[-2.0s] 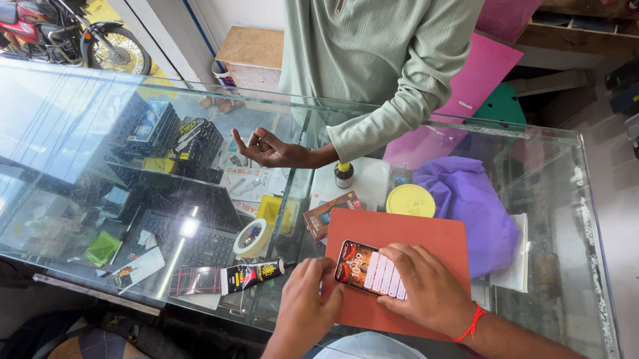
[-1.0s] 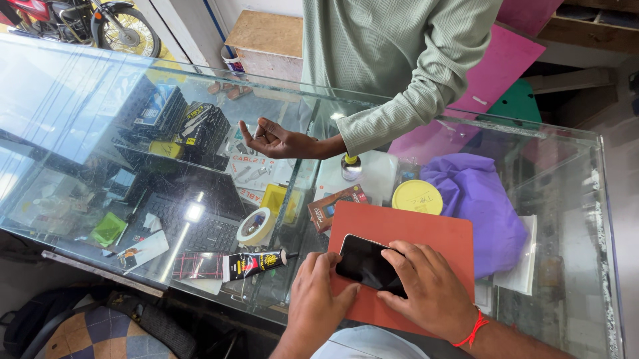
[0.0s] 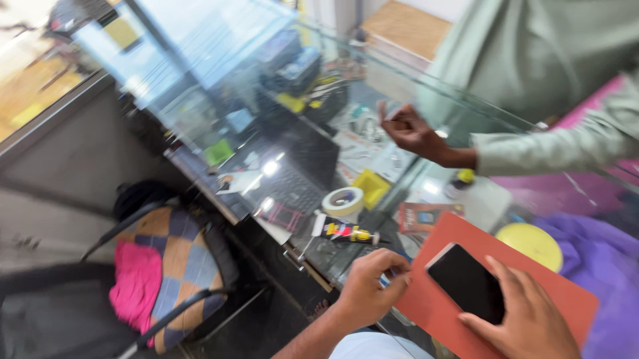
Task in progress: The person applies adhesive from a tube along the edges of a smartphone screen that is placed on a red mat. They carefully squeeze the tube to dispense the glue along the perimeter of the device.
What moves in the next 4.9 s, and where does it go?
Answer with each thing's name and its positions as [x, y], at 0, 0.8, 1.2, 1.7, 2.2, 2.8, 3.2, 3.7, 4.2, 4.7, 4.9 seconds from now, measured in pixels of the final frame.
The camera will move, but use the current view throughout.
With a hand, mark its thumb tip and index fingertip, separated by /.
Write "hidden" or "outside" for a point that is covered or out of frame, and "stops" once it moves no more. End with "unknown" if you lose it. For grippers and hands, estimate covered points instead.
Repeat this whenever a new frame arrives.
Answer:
black smartphone: [473, 289] hidden hidden hidden hidden hidden hidden [397, 224] [464, 294] [486, 305] [487, 305]
thin metal pry tool: hidden hidden hidden [185, 161] [185, 161] [179, 169] [139, 177] [223, 202] [451, 239] [527, 234] [539, 231]
dark gray sliding tray with wooden edge: [205, 184] [205, 184] [211, 189] [199, 195] [193, 191] stops
left hand: [400, 277]/[399, 270] [245, 230]/[242, 214] [242, 237]/[243, 230] [224, 219]/[223, 218] [227, 189]/[229, 187] [212, 189]/[213, 188] [159, 198]/[158, 199] [223, 240]/[228, 230] [400, 236]/[407, 232] [437, 238]/[436, 237] [439, 245]/[437, 242]
right hand: [464, 315]/[492, 254] [450, 128]/[401, 119] [397, 72]/[357, 78] [379, 67]/[348, 73] [369, 65]/[347, 71] [368, 61]/[342, 68] [409, 183]/[418, 152] [393, 242]/[395, 203] [460, 295]/[454, 266] [485, 310]/[481, 283] [486, 312]/[483, 283]

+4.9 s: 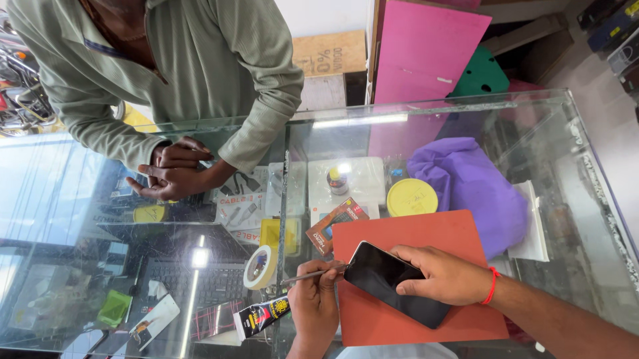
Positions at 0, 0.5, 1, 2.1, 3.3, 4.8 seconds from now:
black smartphone: [397, 284] [399, 286] [401, 287] [397, 281] [395, 278] [395, 269]
black adhesive tube: [264, 315] [264, 315] [264, 315] [264, 315] [264, 315] [254, 324]
thin metal pry tool: [313, 274] [325, 278] [323, 274] [337, 283] [318, 258] [316, 281]
left hand: [330, 268]/[328, 266] [342, 274]/[340, 270] [340, 273]/[339, 269] [346, 276]/[343, 271] [333, 262]/[335, 261] [283, 282]/[278, 274]
right hand: [400, 292]/[384, 267] [402, 296]/[386, 260] [401, 294]/[384, 253] [400, 317]/[382, 240] [394, 306]/[386, 242] [394, 297]/[385, 235]

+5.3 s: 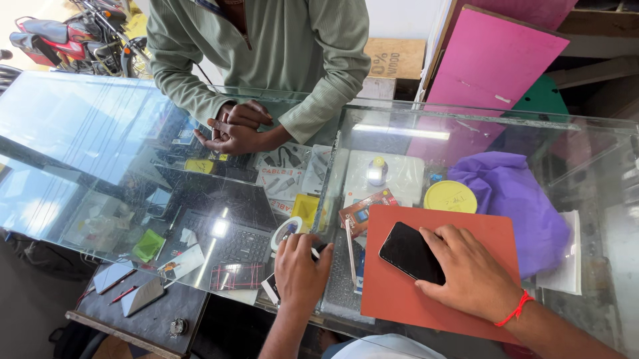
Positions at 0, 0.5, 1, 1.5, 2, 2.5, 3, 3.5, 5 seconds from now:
black adhesive tube: [280, 280] [279, 282] [278, 281] [279, 279] [275, 279] [268, 284] [282, 281] [279, 297] [319, 280]
small black tube cap: [323, 246] [323, 243] [325, 243] [333, 237] [330, 240] [339, 245] stops
left hand: [325, 247]/[316, 243] [327, 246]/[319, 241] [327, 245]/[321, 239] [330, 243]/[327, 232] [330, 245]/[324, 233] [330, 255]/[312, 222] [276, 299]/[259, 282] [248, 292]/[256, 293] [295, 278]/[316, 265]

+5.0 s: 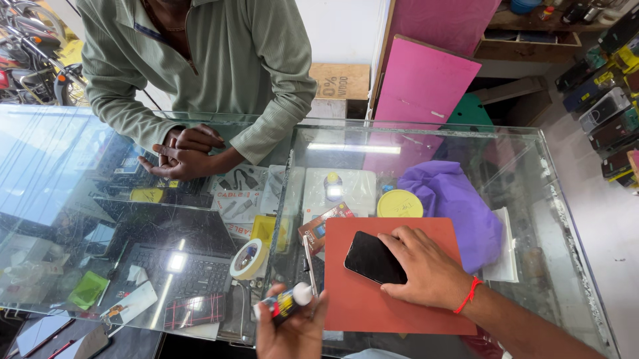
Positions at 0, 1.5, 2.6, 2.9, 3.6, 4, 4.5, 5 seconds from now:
black smartphone: [389, 264] [395, 277] stops
black adhesive tube: [283, 303] [338, 288] [306, 290] [308, 291] [310, 293] [310, 294] stops
left hand: [258, 305]/[279, 288] [317, 285]/[335, 266] [306, 284]/[314, 273] [307, 285]/[313, 273] [310, 288]/[313, 275] [310, 290]/[313, 277] [309, 290]/[313, 280] [308, 294]/[313, 284]
right hand: [386, 290]/[382, 234] [376, 262]/[370, 242] [393, 257]/[378, 257] stops

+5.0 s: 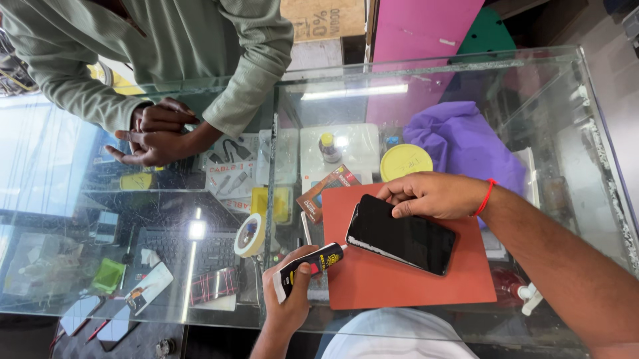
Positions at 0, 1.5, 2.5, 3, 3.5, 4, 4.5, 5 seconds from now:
black adhesive tube: [309, 267] [332, 287] [338, 291] [344, 292] [346, 294] [354, 297] [362, 297] [366, 298]
left hand: [307, 263]/[313, 250] [330, 290]/[325, 268] [337, 292]/[331, 271] [340, 293]/[335, 271] [344, 296]/[340, 274] [352, 297]/[348, 276] [360, 298]/[356, 278] [365, 298]/[361, 279]

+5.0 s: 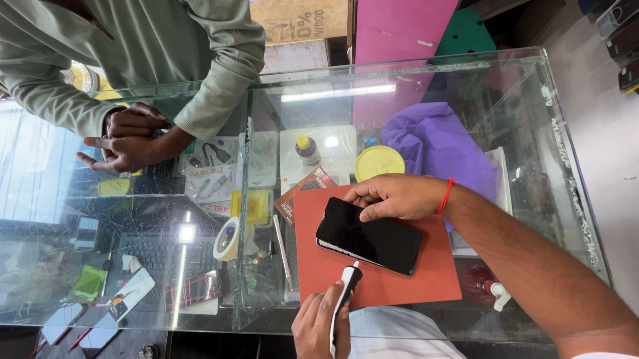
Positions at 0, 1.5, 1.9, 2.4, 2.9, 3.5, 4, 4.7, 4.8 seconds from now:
black adhesive tube: [342, 301] [356, 306] [362, 309] [364, 310] [313, 309] [265, 266] [279, 250] [308, 310] [339, 321]
left hand: [342, 301]/[338, 282] [357, 306]/[353, 285] [361, 309]/[357, 287] [364, 310]/[361, 288] [305, 308]/[319, 284] [245, 268]/[268, 242] [259, 252]/[285, 228] [295, 309]/[307, 284] [331, 322]/[334, 296]
right hand: [363, 222]/[343, 213] [362, 222]/[344, 213] [361, 222]/[344, 213] [362, 222]/[343, 213] [361, 220]/[342, 212] [362, 218]/[341, 211] [361, 224]/[340, 205] [349, 212]/[335, 215] [348, 213]/[334, 216]

